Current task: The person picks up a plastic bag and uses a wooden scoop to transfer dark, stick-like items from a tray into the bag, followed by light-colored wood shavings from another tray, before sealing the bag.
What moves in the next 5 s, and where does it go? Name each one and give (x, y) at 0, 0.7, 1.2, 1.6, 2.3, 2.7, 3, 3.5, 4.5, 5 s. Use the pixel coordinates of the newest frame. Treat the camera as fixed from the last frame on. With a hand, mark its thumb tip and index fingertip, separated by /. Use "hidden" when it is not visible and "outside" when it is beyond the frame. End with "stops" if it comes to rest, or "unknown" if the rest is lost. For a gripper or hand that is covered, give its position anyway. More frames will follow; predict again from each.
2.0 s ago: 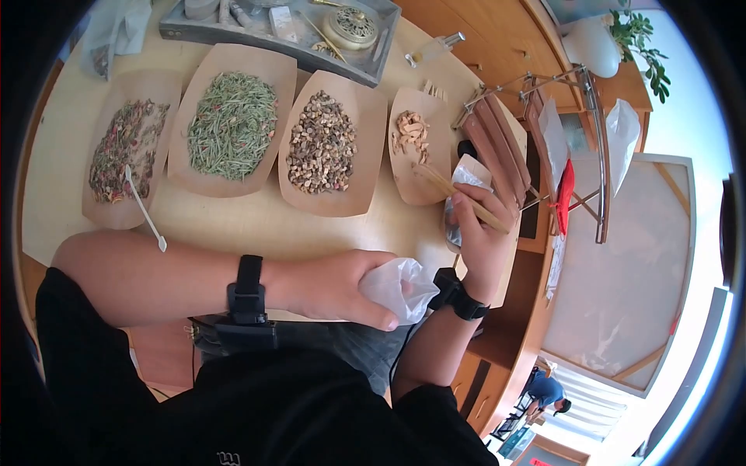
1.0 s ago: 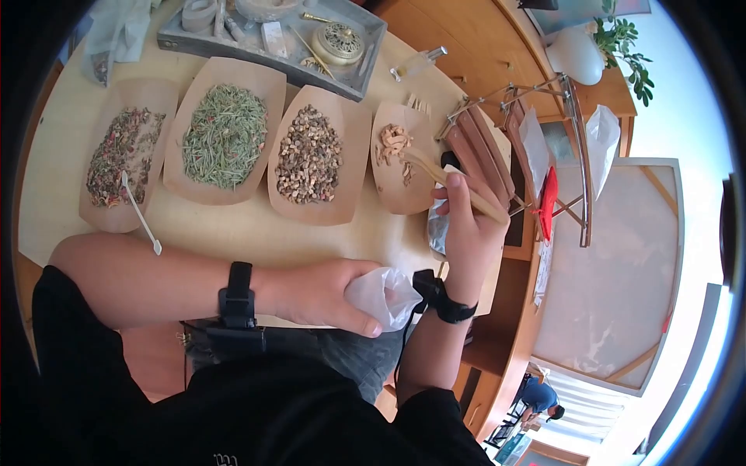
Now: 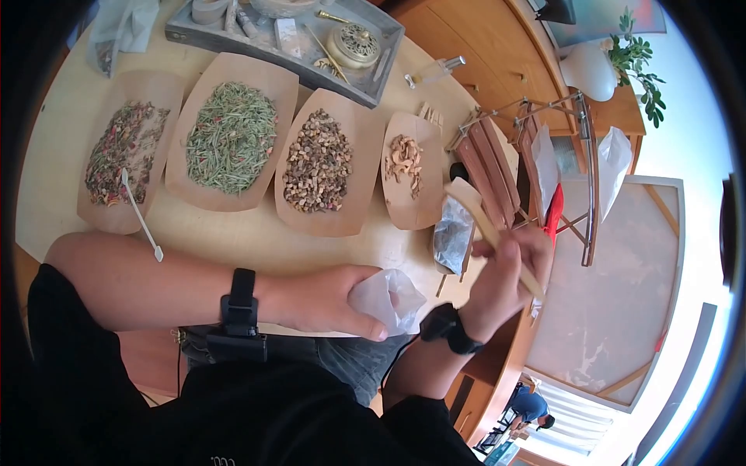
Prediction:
small white translucent bag: (389, 302) (388, 310) (382, 341) (385, 336) (386, 321) (388, 318) (390, 316) (390, 316) (387, 317) (388, 311)
wooden tongs: (495, 238) (483, 240) (438, 187) (446, 183) (457, 327) (468, 237) (455, 225) (483, 279) (464, 211) (472, 325)
left hand: (384, 338)/(397, 304) (379, 344)/(398, 307) (360, 372)/(388, 332) (367, 369)/(392, 330) (387, 362)/(406, 320) (384, 353)/(403, 316) (387, 354)/(405, 318) (390, 352)/(399, 319) (379, 355)/(402, 315) (386, 352)/(407, 308)
right hand: (510, 238)/(513, 231) (482, 232)/(483, 223) (433, 185)/(434, 180) (449, 184)/(444, 183) (464, 334)/(455, 316) (465, 231)/(460, 229) (450, 222)/(449, 220) (512, 275)/(492, 271) (455, 197)/(452, 199) (497, 335)/(482, 322)

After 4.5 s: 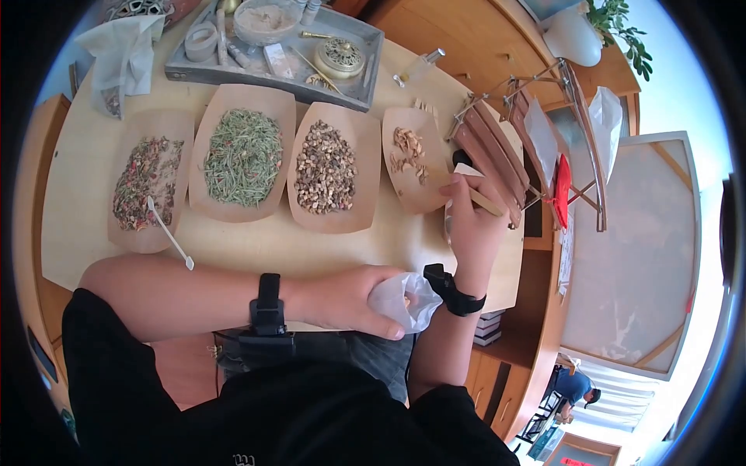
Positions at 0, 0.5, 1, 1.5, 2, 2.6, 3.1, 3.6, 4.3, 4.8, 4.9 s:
small white translucent bag: (406, 302) (405, 295) (404, 315) (405, 320) (403, 305) (401, 295) (406, 306) stops
wooden tongs: (466, 192) (488, 299) (493, 244) (467, 169) (458, 170) (479, 315) (452, 163) (468, 171) (478, 228) (446, 171) (449, 173)
left hand: (401, 338)/(420, 299) (407, 333)/(424, 290) (395, 350)/(415, 311) (399, 357)/(418, 319) (401, 339)/(417, 296) (404, 330)/(420, 292) (397, 340)/(417, 301) (399, 336)/(416, 300) stops
right hand: (455, 180)/(453, 183) (512, 305)/(498, 295) (491, 234)/(483, 228) (466, 159)/(465, 159) (457, 161)/(463, 159) (498, 326)/(506, 311) (452, 163)/(452, 161) (474, 169)/(468, 177) (485, 226)/(479, 222) (436, 162)/(442, 150) (443, 167)/(447, 156)

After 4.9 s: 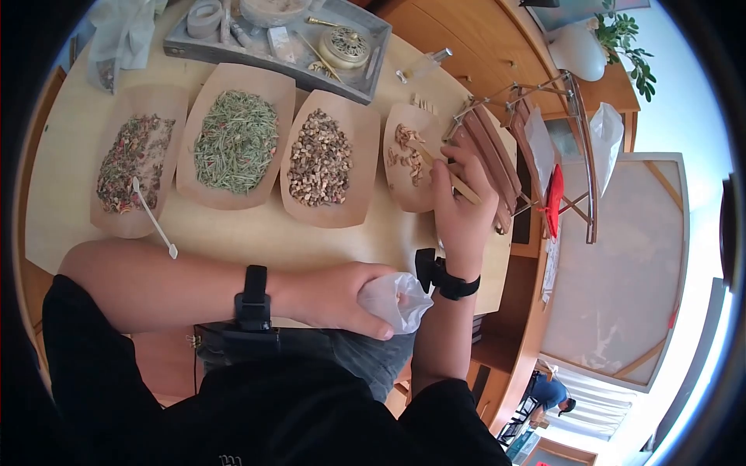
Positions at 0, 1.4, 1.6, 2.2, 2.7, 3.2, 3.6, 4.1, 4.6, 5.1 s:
small white translucent bag: (396, 302) (395, 302) (396, 299) (396, 290) (394, 312) (396, 301) (393, 284) (392, 315) (385, 340) (394, 297)
wooden tongs: (448, 174) (459, 170) (458, 172) (471, 296) (466, 167) (463, 171) (484, 284) (488, 259) (459, 180) (490, 219)
left hand: (392, 336)/(409, 301) (389, 336)/(405, 299) (392, 332)/(407, 297) (407, 328)/(419, 288) (382, 344)/(400, 307) (389, 334)/(404, 299) (394, 320)/(406, 281) (384, 344)/(407, 298) (366, 359)/(394, 323) (387, 333)/(403, 296)
right hand: (442, 167)/(446, 156) (459, 171)/(458, 173) (457, 167)/(454, 167) (483, 303)/(470, 285) (463, 161)/(457, 162) (471, 164)/(460, 167) (506, 292)/(493, 281) (494, 261)/(493, 253) (455, 178)/(454, 177) (511, 217)/(492, 215)

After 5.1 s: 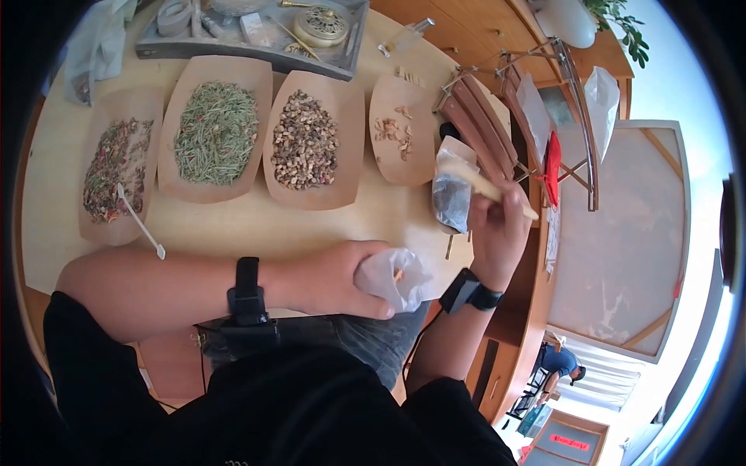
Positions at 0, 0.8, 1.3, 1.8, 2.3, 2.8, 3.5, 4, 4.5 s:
small white translucent bag: (393, 277) (392, 294) (393, 289) (395, 281) (392, 272) (395, 284) (394, 284) (391, 270) (393, 277)
wooden tongs: (487, 189) (451, 142) (441, 105) (450, 116) (492, 279) (480, 168) (434, 118) (515, 202) (500, 267)
left hand: (388, 315)/(402, 275) (384, 331)/(406, 288) (386, 327)/(407, 284) (395, 325)/(409, 281) (400, 308)/(406, 258) (394, 322)/(410, 278) (390, 322)/(408, 279) (396, 309)/(409, 267) (393, 317)/(410, 275)
right hand: (510, 186)/(489, 184) (443, 150)/(445, 134) (427, 107)/(431, 109) (435, 113)/(436, 126) (473, 274)/(467, 287) (463, 159)/(458, 176) (410, 117)/(407, 132) (494, 182)/(482, 200) (492, 251)/(481, 264)

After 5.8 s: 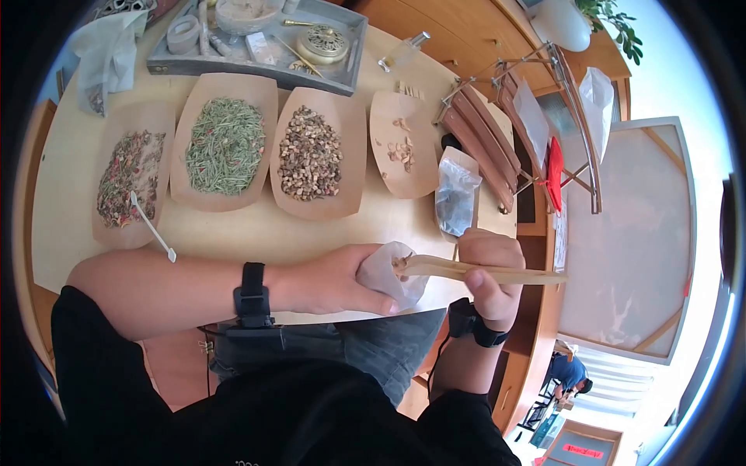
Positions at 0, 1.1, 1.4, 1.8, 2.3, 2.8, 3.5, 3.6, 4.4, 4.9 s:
small white translucent bag: (393, 274) (395, 282) (396, 282) (396, 289) (397, 287) (397, 285) (397, 282) (397, 283) (397, 280) (396, 271)
wooden tongs: (483, 274) (492, 198) (499, 260) (445, 165) (442, 161) (445, 163) (452, 158) (456, 162) (450, 151) (496, 248)
left hand: (397, 311)/(412, 272) (394, 318)/(408, 281) (400, 317)/(412, 276) (391, 324)/(406, 288) (391, 322)/(406, 286) (394, 320)/(406, 288) (394, 318)/(406, 286) (394, 317)/(407, 283) (394, 315)/(412, 277) (398, 309)/(412, 270)
right hand: (469, 277)/(469, 274) (481, 185)/(468, 201) (479, 269)/(482, 271) (420, 159)/(424, 168) (421, 155)/(425, 168) (425, 165)/(435, 170) (431, 154)/(430, 163) (435, 151)/(439, 171) (432, 141)/(425, 156) (482, 247)/(466, 249)

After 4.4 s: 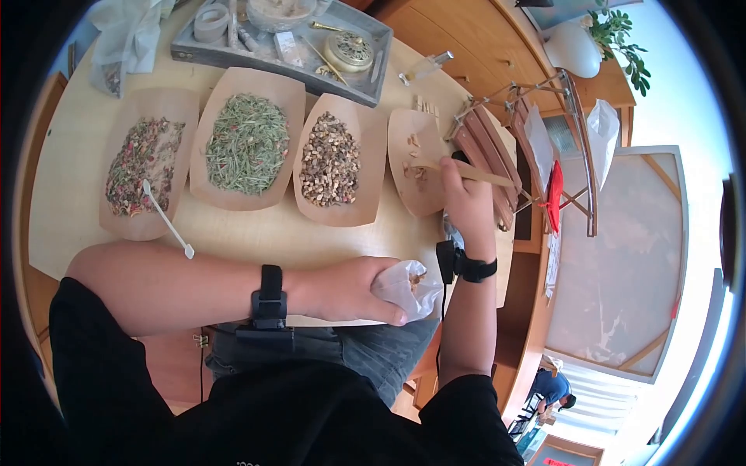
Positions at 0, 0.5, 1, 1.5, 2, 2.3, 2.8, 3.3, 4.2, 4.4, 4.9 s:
small white translucent bag: (407, 289) (407, 281) (407, 289) (405, 279) (408, 292) (409, 290) (407, 286) (395, 279) (404, 280) stops
wooden tongs: (463, 170) (503, 265) (453, 173) (502, 272) (469, 178) (454, 165) (498, 227) (508, 440) (529, 341) (514, 293) (459, 222)
left hand: (404, 322)/(420, 287) (408, 317)/(421, 280) (402, 324)/(419, 288) (411, 314)/(422, 278) (400, 323)/(414, 290) (402, 323)/(417, 289) (402, 319)/(418, 282) (397, 314)/(407, 277) (408, 309)/(416, 277) stops
right hand: (448, 159)/(438, 172) (492, 263)/(474, 264) (429, 163)/(429, 178) (485, 271)/(477, 274) (437, 163)/(439, 180) (428, 158)/(424, 171) (474, 208)/(472, 203) (623, 339)/(596, 319) (546, 333)/(536, 313) (506, 279)/(521, 282) (453, 228)/(463, 202)

